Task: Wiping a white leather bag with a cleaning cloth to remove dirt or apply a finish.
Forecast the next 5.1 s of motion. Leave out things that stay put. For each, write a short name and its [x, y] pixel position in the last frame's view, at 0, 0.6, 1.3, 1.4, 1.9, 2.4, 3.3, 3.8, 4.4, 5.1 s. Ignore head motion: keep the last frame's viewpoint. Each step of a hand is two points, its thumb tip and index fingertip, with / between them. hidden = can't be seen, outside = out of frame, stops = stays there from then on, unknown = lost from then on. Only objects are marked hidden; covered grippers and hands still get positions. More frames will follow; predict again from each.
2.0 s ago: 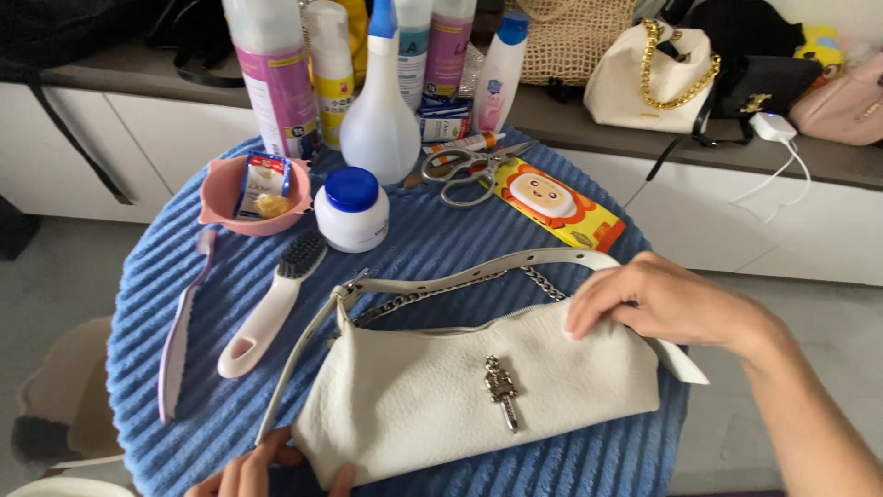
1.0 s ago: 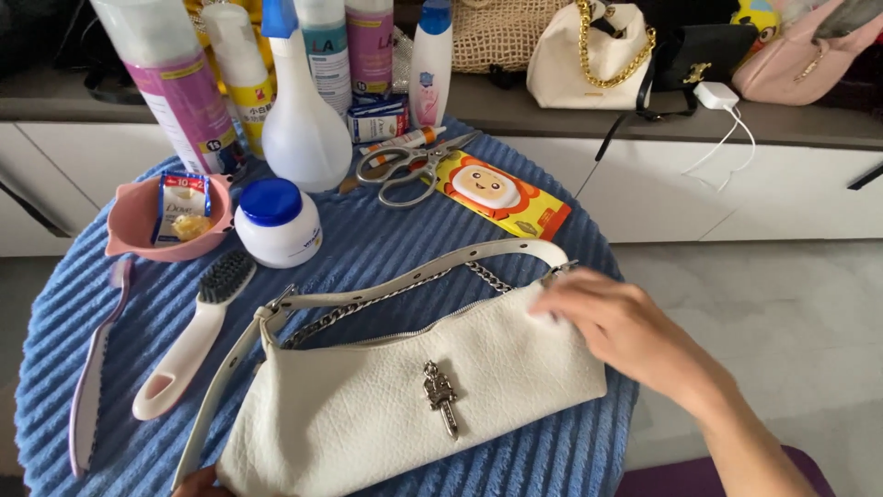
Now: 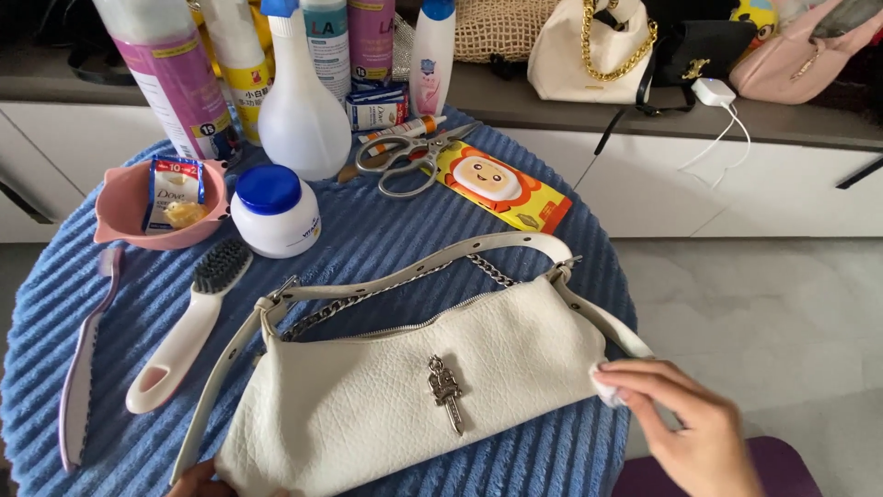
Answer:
white leather shoulder bag: [421, 389] [422, 384] [429, 385] [430, 383] [433, 386] [430, 385] [430, 386] [431, 385] [430, 390] [424, 321]
small white cleaning cloth: [606, 385] [450, 435] [546, 320] [558, 295] [460, 331] [348, 375] [428, 347] [514, 370] [543, 308] [587, 237]
left hand: [316, 426]/[269, 412] [302, 473]/[239, 455] [299, 477]/[236, 464] [301, 475]/[240, 464] [302, 479]/[233, 465] [300, 486]/[229, 464] [301, 488]/[225, 463] [288, 483]/[206, 455] [324, 410]/[293, 334] [268, 349]/[245, 332]
right hand: [619, 397]/[600, 375] [484, 431]/[468, 403] [561, 338]/[538, 309] [575, 293]/[552, 271] [471, 349]/[451, 335] [369, 359]/[347, 362] [448, 369]/[424, 353] [521, 402]/[499, 397] [550, 320]/[507, 285] [602, 217]/[579, 210]

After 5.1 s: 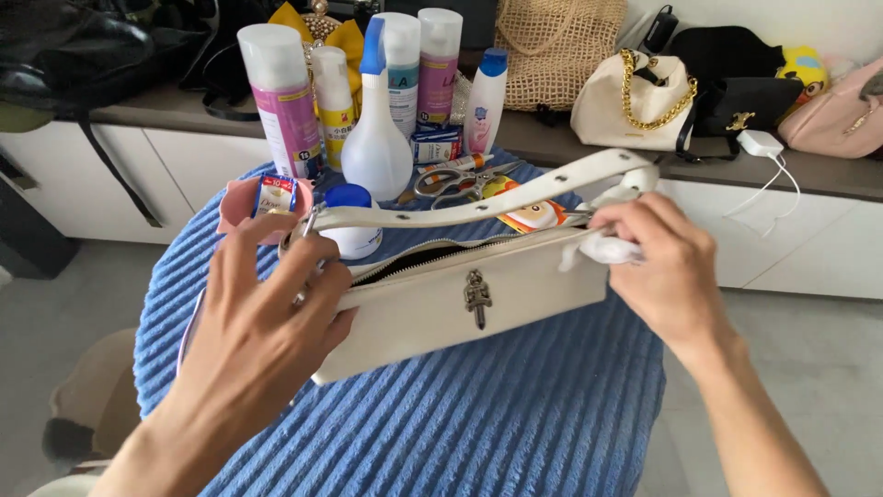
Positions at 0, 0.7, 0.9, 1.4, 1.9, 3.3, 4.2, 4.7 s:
white leather shoulder bag: [462, 301] [442, 312] [439, 310] [442, 305] [441, 305] [432, 307] stops
small white cleaning cloth: [604, 250] [564, 265] [555, 240] [593, 232] [508, 249] [336, 402] [332, 381] [340, 390]
left hand: [346, 304]/[335, 285] [366, 325]/[356, 296] [377, 327]/[353, 273] [361, 300]/[328, 285] [342, 282]/[328, 283] [335, 263]/[330, 277] [333, 258]/[324, 285] [334, 260]/[327, 283]
right hand: [618, 234]/[597, 226] [559, 264]/[553, 240] [576, 253]/[557, 220] [603, 222]/[615, 209] [518, 260]/[502, 233] [362, 379]/[325, 396] [355, 382]/[318, 392] [378, 375]/[330, 389]

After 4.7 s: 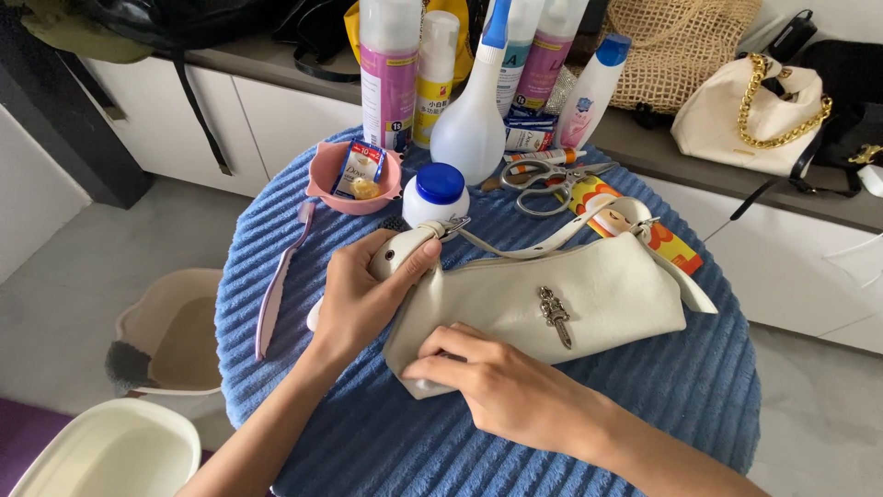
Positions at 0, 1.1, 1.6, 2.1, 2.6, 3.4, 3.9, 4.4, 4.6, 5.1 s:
small white cleaning cloth: [424, 382] [468, 265] [463, 370] [473, 414] [473, 374] [513, 353] [511, 384] [497, 341] [519, 393] [506, 386]
left hand: [437, 244]/[421, 267] [419, 233]/[422, 263] [412, 234]/[416, 266] [417, 237]/[422, 267] [427, 245]/[431, 270] [451, 288]/[427, 254] [450, 284]/[432, 245] [452, 290]/[438, 242] stops
right hand: [463, 373]/[413, 379] [474, 298]/[461, 285] [500, 387]/[474, 408] [507, 392]/[482, 417] [499, 366]/[479, 368] [553, 366]/[522, 385] [530, 386]/[511, 389] [517, 360]/[493, 338] [541, 391]/[516, 382] [534, 389]/[511, 383]

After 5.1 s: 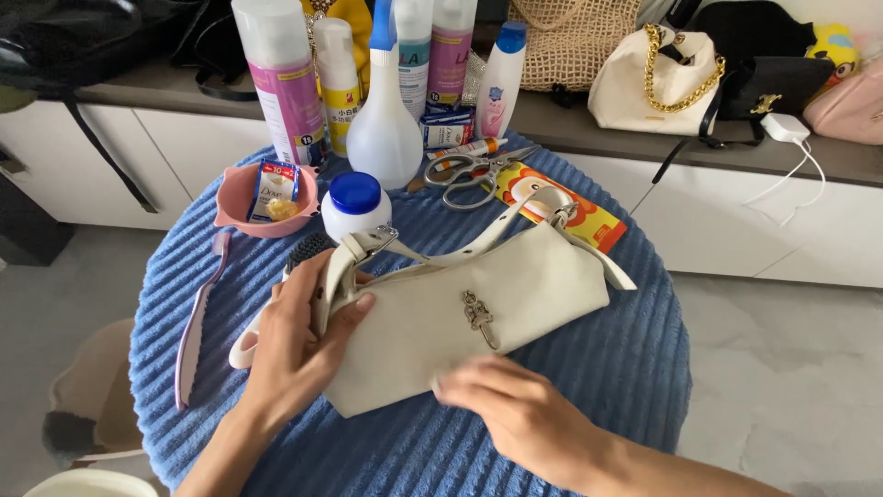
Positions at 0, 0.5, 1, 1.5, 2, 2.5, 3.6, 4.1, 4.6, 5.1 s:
small white cleaning cloth: [439, 387] [460, 284] [526, 336] [498, 331] [416, 286] [449, 314] [451, 412] [444, 406] [428, 387] [445, 346]
left hand: [366, 301]/[355, 256] [364, 303]/[351, 257] [359, 298]/[347, 253] [363, 299]/[350, 256] [360, 297]/[350, 253] [362, 296]/[350, 251] [364, 297]/[352, 253] [369, 295]/[337, 250] [372, 298]/[338, 247] [387, 426]/[356, 309]
right hand: [467, 384]/[443, 383] [473, 292]/[451, 289] [526, 340]/[505, 334] [515, 357]/[497, 325] [436, 313]/[416, 290] [471, 338]/[442, 339] [475, 398]/[455, 417] [472, 385]/[442, 404] [457, 376]/[425, 382] [467, 357]/[446, 346]

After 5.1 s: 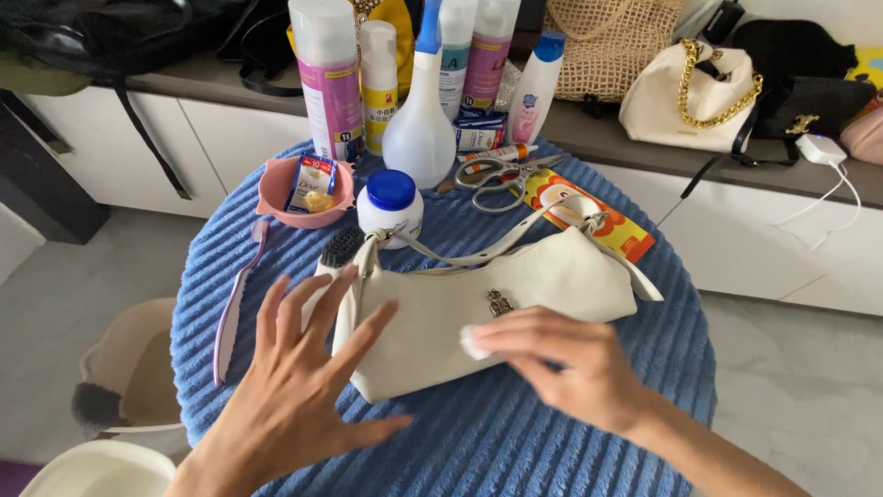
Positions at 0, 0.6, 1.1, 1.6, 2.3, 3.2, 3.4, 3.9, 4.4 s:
white leather shoulder bag: [479, 311] [479, 311] [495, 292] [512, 323] [508, 324] [496, 335] [498, 330] stops
small white cleaning cloth: [475, 341] [512, 355] hidden hidden hidden hidden hidden [665, 314] [647, 316]
left hand: [412, 416]/[390, 299] [385, 406]/[382, 318] [401, 346]/[392, 337] [381, 305]/[379, 305] [381, 319]/[379, 321] [381, 319]/[374, 344] [383, 318]/[380, 333] [384, 321]/[377, 324] [383, 320]/[379, 325]
right hand: [495, 354]/[476, 341] [562, 359]/[511, 369] [612, 307]/[594, 288] [520, 316]/[510, 294] [447, 375]/[465, 295] [476, 437]/[482, 352] [572, 371]/[618, 319] [572, 345]/[625, 290] [558, 375]/[616, 300]

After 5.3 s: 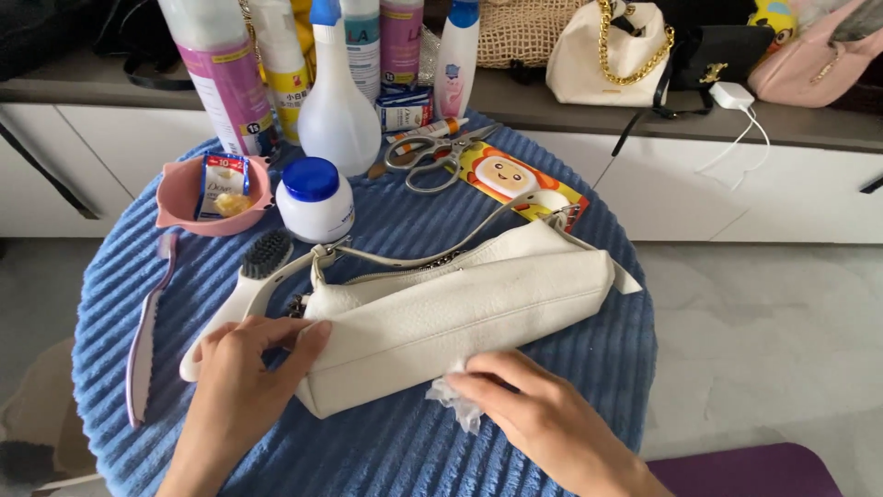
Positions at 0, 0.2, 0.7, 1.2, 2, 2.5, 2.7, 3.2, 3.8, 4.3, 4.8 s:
small white cleaning cloth: [457, 400] [569, 331] [335, 400] [443, 387] [320, 321] [335, 327] [297, 353] [476, 373] [363, 405] [577, 317] [622, 260]
left hand: [323, 329]/[325, 329] [326, 328]/[327, 329] [328, 327]/[330, 340] [324, 330]/[328, 342] [261, 322]/[314, 372] [264, 315]/[314, 367] [258, 315]/[315, 356] [322, 347]/[325, 362] [323, 347]/[330, 351] [320, 350]/[326, 344] [322, 341]/[325, 336]
right hand: [486, 396]/[463, 362] [576, 327]/[555, 319] [362, 387]/[357, 396] [470, 371]/[448, 388] [340, 336]/[319, 323] [353, 337]/[322, 332] [336, 347]/[311, 339] [488, 368]/[458, 381] [387, 397]/[378, 407] [596, 312]/[570, 323] [611, 271]/[609, 262]

